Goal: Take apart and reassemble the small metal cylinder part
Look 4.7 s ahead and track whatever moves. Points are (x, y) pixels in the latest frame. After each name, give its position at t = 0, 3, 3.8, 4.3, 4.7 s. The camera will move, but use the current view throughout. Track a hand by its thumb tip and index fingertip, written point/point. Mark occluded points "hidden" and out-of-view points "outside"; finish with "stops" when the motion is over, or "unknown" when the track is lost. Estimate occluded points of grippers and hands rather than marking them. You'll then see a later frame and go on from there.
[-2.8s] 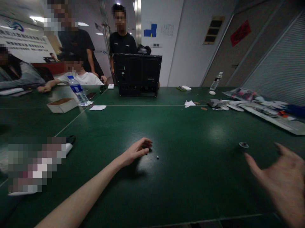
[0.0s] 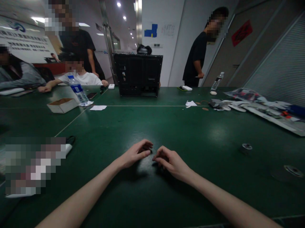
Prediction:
small silver metal cylinder: (246, 149) (246, 149) (246, 149) (201, 150) (162, 152)

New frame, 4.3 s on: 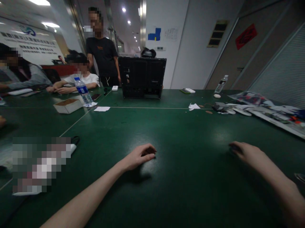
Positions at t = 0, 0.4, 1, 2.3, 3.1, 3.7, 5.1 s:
small silver metal cylinder: (210, 155) (169, 155) (161, 160) (160, 155) (161, 156) (161, 156) (161, 159)
left hand: (156, 156)/(158, 153) (156, 155)/(158, 153) (159, 159)/(160, 155) (161, 158)/(160, 156) (159, 152)/(159, 157) (161, 157)/(161, 159) (162, 165)/(167, 155)
right hand: (233, 149)/(228, 146) (171, 162)/(162, 150) (162, 168)/(157, 156) (159, 166)/(155, 151) (162, 164)/(158, 147) (162, 164)/(157, 148) (163, 167)/(158, 150)

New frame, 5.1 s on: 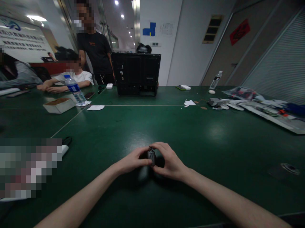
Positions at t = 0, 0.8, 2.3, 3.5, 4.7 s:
left hand: (153, 163)/(159, 152) (153, 165)/(156, 157) (151, 170)/(156, 157) (153, 165)/(156, 154) (150, 154)/(156, 156)

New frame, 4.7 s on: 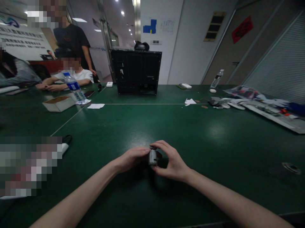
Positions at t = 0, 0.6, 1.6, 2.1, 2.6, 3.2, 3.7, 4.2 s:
left hand: (150, 153)/(156, 155) (153, 155)/(156, 153) (155, 157)/(156, 154) (153, 157)/(158, 157) (152, 150)/(160, 158) (154, 154)/(157, 157) (153, 155)/(157, 152) (154, 159)/(159, 156)

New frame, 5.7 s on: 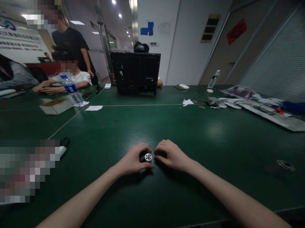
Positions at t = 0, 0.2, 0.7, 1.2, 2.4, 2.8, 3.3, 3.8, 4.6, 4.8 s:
small silver metal cylinder: (148, 157) (149, 157) (148, 158) (169, 136) (251, 145) stops
tiny metal ring piece: hidden hidden hidden (154, 159) (154, 159) (154, 159) hidden hidden (152, 152) (152, 152)
left hand: (153, 167)/(152, 156) (153, 167)/(152, 156) (154, 166)/(153, 152) (153, 167)/(152, 146) (151, 172)/(152, 153) stops
right hand: (157, 157)/(155, 155) (156, 160)/(155, 157) (155, 163)/(145, 153) (172, 141)/(172, 134) (237, 137)/(250, 134) (172, 154)/(168, 145) (151, 162)/(150, 162) (149, 155)/(148, 156) (154, 151)/(152, 148) (154, 151)/(152, 148)

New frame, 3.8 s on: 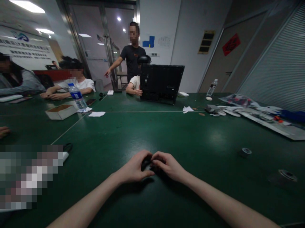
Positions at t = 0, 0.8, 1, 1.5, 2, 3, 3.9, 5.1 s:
right hand: (152, 161)/(151, 162) (157, 157)/(156, 155) (157, 157)/(155, 154) (157, 158)/(155, 156) (157, 157)/(155, 156) (159, 154)/(157, 155) (251, 149)/(247, 147) unknown

